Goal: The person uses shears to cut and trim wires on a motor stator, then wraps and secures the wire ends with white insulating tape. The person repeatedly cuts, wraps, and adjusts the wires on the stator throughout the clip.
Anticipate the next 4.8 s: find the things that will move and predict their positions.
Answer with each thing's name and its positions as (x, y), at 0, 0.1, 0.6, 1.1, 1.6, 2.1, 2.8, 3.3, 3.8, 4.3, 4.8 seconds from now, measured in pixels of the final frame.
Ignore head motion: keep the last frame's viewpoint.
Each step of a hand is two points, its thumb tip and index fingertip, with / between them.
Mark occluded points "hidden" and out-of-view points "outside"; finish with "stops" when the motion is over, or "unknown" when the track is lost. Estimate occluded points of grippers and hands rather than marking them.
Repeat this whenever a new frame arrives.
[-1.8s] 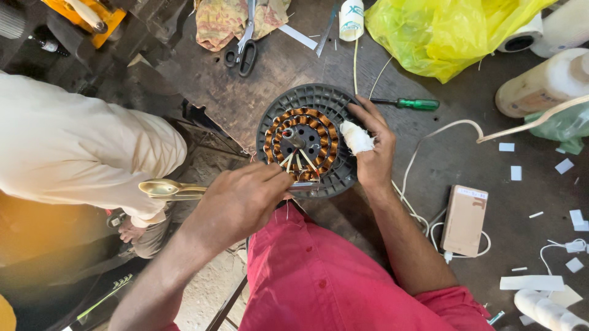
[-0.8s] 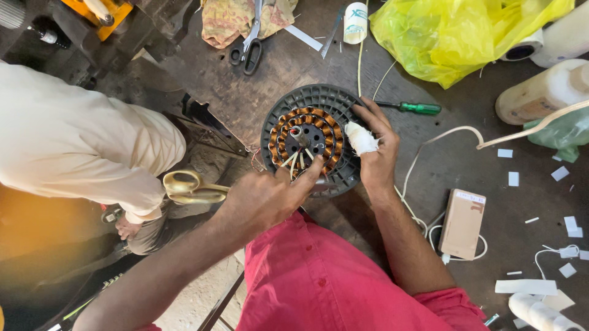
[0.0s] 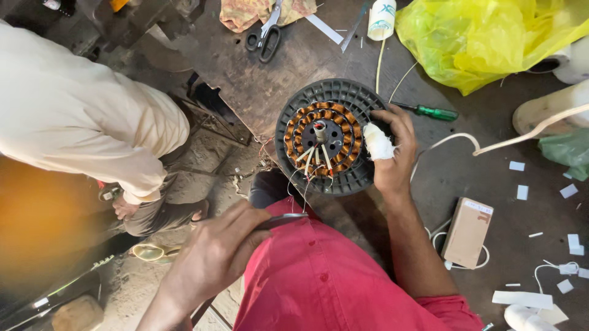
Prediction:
brass-handled shears: (216, 236) (215, 232) (236, 206) (244, 197) (248, 192) (251, 190) (250, 192) (266, 206) (230, 243) (263, 178) (284, 114)
copper-wound motor stator with lead wires: (322, 139) (320, 140) (325, 136) (327, 134) (327, 132) (328, 131) (326, 129) (309, 129) stops
left hand: (267, 234)/(266, 218) (258, 227)/(257, 208) (285, 200)/(289, 182) (292, 197)/(301, 175) (297, 195)/(304, 174) (313, 203)/(319, 166) (306, 196)/(318, 165) (298, 204)/(295, 184) (167, 257)/(175, 217) (201, 201)/(246, 205) unknown
right hand: (369, 134)/(376, 113) (374, 138)/(384, 121) (345, 193)/(336, 172) (345, 193)/(336, 172) (347, 193)/(338, 174) (346, 191)/(336, 172) (347, 192)/(337, 172) (349, 187)/(346, 163) (304, 260)/(285, 236) (249, 155)/(276, 121) (260, 139)/(281, 163)

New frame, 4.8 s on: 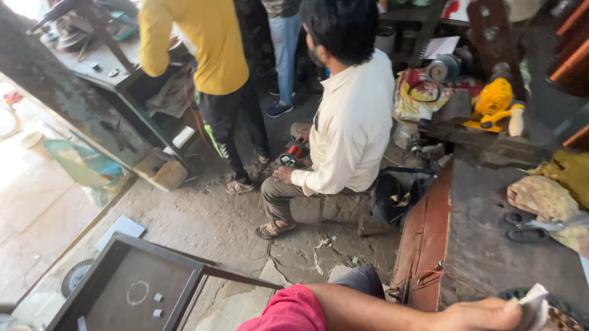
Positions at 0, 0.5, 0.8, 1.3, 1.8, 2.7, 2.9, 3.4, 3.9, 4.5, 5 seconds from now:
brass-handled shears: (532, 311) outside outside outside outside outside outside outside outside outside outside
copper-wound motor stator with lead wires: (561, 322) (561, 322) (561, 322) (562, 316) (537, 317) (515, 316) (509, 315) stops
right hand: (461, 276)/(489, 326) (415, 298)/(385, 289) outside outside outside outside outside outside outside outside outside

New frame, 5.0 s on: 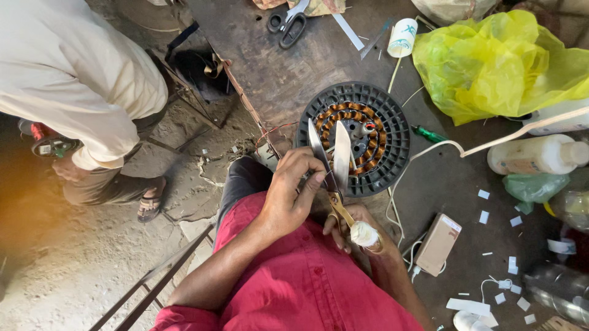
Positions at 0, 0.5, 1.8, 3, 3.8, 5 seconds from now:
brass-handled shears: (336, 198) (337, 195) (344, 211) (332, 218) (332, 203) (364, 237)
left hand: (323, 176)/(321, 171) (320, 177)/(322, 173) (302, 172)/(303, 163) (289, 172)/(292, 173) (323, 199)/(322, 199) (376, 205)/(379, 197)
right hand: (355, 230)/(330, 227) (346, 235)/(332, 233) (357, 255)/(356, 251) (343, 249)/(342, 247) (340, 236)/(329, 228) (383, 272)/(380, 254)

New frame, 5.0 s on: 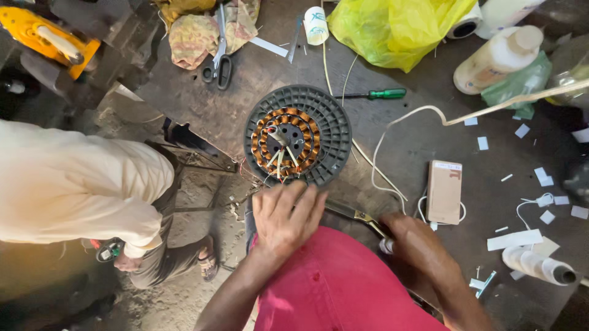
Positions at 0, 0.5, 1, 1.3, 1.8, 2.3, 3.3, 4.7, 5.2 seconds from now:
brass-handled shears: (361, 216) (357, 223) (357, 223) (355, 222) (342, 211) stops
left hand: (319, 194)/(312, 188) (302, 170)/(292, 162) (309, 158)/(302, 157) (313, 157)/(305, 154) (203, 224)/(196, 224) (201, 247)/(194, 244) (244, 222)/(239, 217) (312, 137)/(315, 130) (279, 173)/(286, 167)
right hand: (386, 243)/(378, 227) (390, 255)/(379, 231) (384, 255)/(377, 233) (375, 254)/(371, 233) (360, 328)/(343, 300) (237, 311)/(231, 283) (330, 295)/(324, 258) (266, 191)/(265, 176) (307, 179)/(302, 169)

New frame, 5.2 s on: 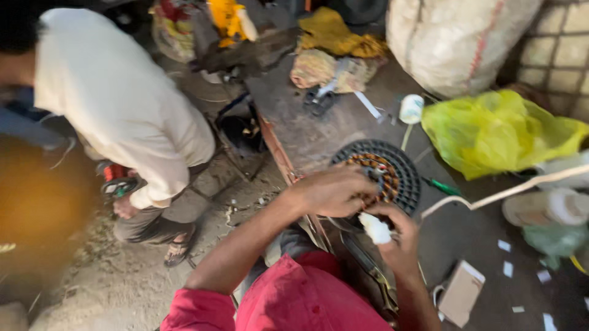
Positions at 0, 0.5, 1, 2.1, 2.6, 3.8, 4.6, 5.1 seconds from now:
copper-wound motor stator with lead wires: (371, 181) (367, 175) (369, 174) (370, 170) (373, 174) (372, 170) (376, 172) (383, 174)
left hand: (358, 205)/(364, 203) (351, 201)/(361, 198) (356, 200)/(366, 195) (358, 198)/(367, 190) (366, 203)/(373, 195) (368, 199)/(379, 189) (369, 202)/(379, 196) (370, 203)/(382, 195)
right hand: (373, 223)/(371, 212) (358, 220)/(360, 209) (359, 223)/(361, 213) (364, 218)/(366, 211) (372, 225)/(373, 218) (378, 213)/(386, 201) (372, 218)/(385, 206) (375, 215)/(381, 206)

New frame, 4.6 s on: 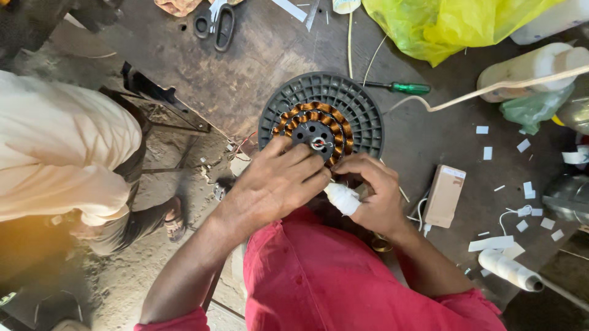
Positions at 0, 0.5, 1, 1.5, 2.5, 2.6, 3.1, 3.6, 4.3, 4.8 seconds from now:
copper-wound motor stator with lead wires: (313, 139) (322, 137) (326, 137) (319, 143) (307, 145) (308, 146) (308, 148) (303, 146) stops
left hand: (313, 186)/(323, 173) (316, 185)/(329, 168) (322, 183)/(332, 170) (272, 146)/(259, 104) (317, 180)/(316, 162) (316, 175)/(315, 161) (305, 171)/(312, 159) (303, 177)/(314, 165) (306, 186)/(317, 168) (306, 189)/(315, 171)
right hand: (330, 190)/(341, 171) (333, 185)/(336, 174) (333, 182)/(338, 173) (344, 199)/(363, 172) (343, 210)/(329, 171) (346, 208)/(330, 171) (342, 213)/(327, 171) (352, 219)/(328, 182) (337, 214)/(329, 186) (339, 214)/(330, 186)

